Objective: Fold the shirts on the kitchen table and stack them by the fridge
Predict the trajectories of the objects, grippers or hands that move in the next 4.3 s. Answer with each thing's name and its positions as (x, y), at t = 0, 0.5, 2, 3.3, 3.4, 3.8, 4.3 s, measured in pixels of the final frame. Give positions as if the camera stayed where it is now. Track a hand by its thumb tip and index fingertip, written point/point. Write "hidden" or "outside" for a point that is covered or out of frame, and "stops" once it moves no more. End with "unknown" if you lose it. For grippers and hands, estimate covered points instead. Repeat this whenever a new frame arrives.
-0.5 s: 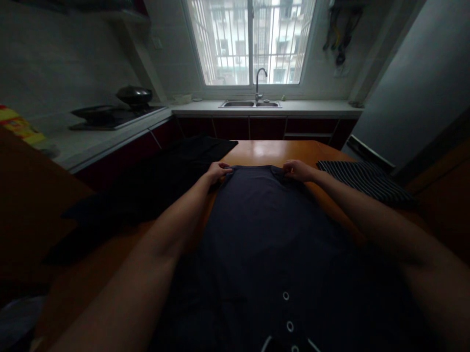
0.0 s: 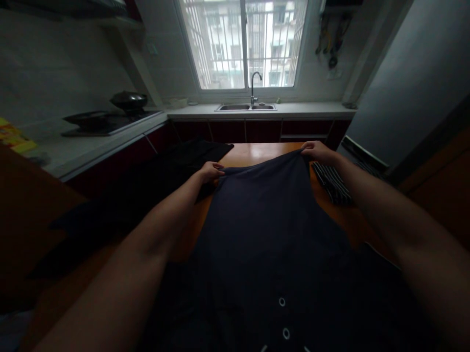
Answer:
navy polo shirt with white trim: (267, 241) (270, 227) (268, 225) (275, 236) (275, 236) (261, 257) (260, 276)
left hand: (229, 174)/(224, 169) (228, 166)/(227, 154) (224, 219)/(233, 211) (151, 321)/(177, 293) (146, 315)/(173, 290) outside/(137, 335) outside
right hand: (299, 153)/(301, 152) (292, 154)/(294, 147) (270, 228)/(266, 213) (410, 324)/(385, 296) (419, 324)/(394, 299) (421, 334)/(410, 334) outside

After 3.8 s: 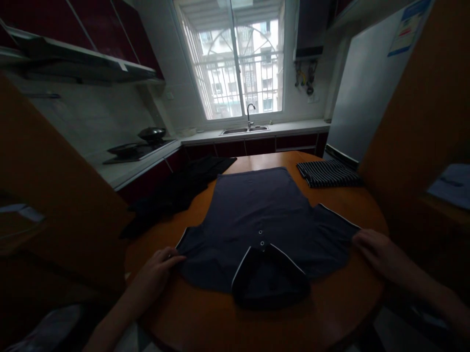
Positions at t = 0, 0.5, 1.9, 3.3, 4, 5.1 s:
left hand: (172, 265)/(188, 261) (222, 289)/(227, 282) (211, 279)/(221, 268) (306, 267)/(323, 257) (314, 215)/(315, 206) (299, 217)/(306, 207)
right hand: (355, 242)/(352, 247) (310, 297)/(294, 272) (275, 281)/(264, 283) (345, 223)/(349, 220) (350, 220)/(350, 215) (313, 205)/(316, 208)

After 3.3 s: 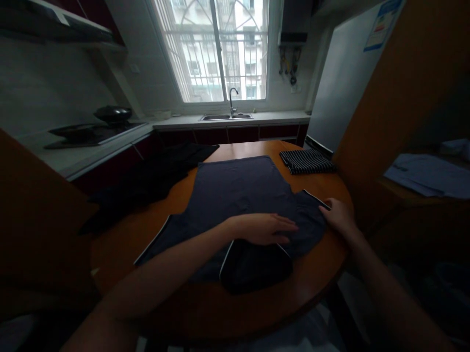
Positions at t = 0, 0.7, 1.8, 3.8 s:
left hand: (287, 244)/(302, 234) (295, 200)/(295, 191) (281, 202)/(288, 193) (274, 207)/(270, 195)
right hand: (320, 206)/(323, 203) (325, 202)/(325, 198) (293, 191)/(296, 194) (284, 189)/(286, 182)

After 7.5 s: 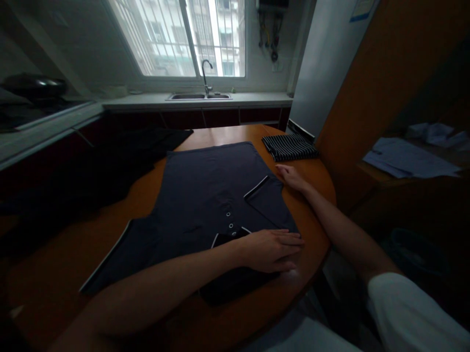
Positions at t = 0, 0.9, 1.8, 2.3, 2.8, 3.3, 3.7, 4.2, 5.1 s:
navy polo shirt with white trim: (220, 193) (220, 193) (220, 193) (220, 193) (223, 197) (217, 202) (222, 200) stops
left hand: (296, 270)/(306, 256) (296, 265)/(307, 259) (288, 251)/(295, 244) (157, 199)/(159, 189) (111, 273)/(99, 276) (154, 220)/(157, 224) (159, 195)/(162, 195) (168, 215)/(166, 218) (173, 216)/(163, 219)
right hand: (276, 166)/(273, 168) (294, 160)/(287, 166) (287, 159)/(283, 168) (279, 166)/(276, 175) (207, 190)/(209, 202) (175, 217)/(171, 223) (184, 231)/(177, 228) (189, 229)/(185, 228) (203, 223)/(198, 213)

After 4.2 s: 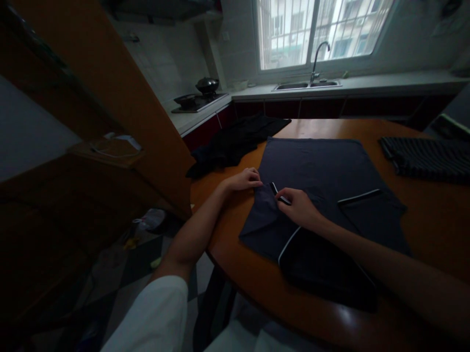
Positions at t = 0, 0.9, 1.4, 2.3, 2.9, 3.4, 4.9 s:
left hand: (262, 185)/(259, 186) (265, 187)/(257, 187) (262, 187)/(257, 185) (261, 187)/(257, 186) (262, 186)/(257, 185) (264, 244)/(271, 223) (282, 184)/(277, 179)
right hand: (279, 203)/(275, 200) (289, 203)/(286, 193) (349, 153)/(350, 152) (289, 206)/(286, 196) (298, 202)/(290, 192) (296, 204)/(290, 193) (341, 194)/(337, 195)

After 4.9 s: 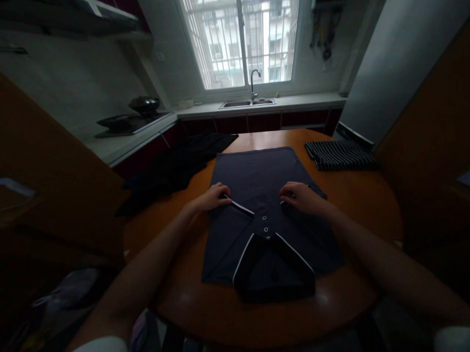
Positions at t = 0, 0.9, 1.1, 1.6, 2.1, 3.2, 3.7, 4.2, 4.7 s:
left hand: (234, 200)/(230, 196) (224, 195)/(222, 193) (243, 205)/(247, 192) (254, 217)/(258, 201) (255, 218)/(259, 201) (253, 215)/(258, 201) (232, 189)/(239, 183) (238, 201)/(239, 190) (230, 196)/(231, 190)
right hand: (282, 198)/(280, 199) (255, 236)/(248, 229) (277, 200)/(270, 199) (292, 215)/(289, 216) (292, 214)/(290, 214) (291, 188)/(296, 177) (308, 172)/(311, 165) (278, 201)/(276, 188) (278, 210)/(284, 209)

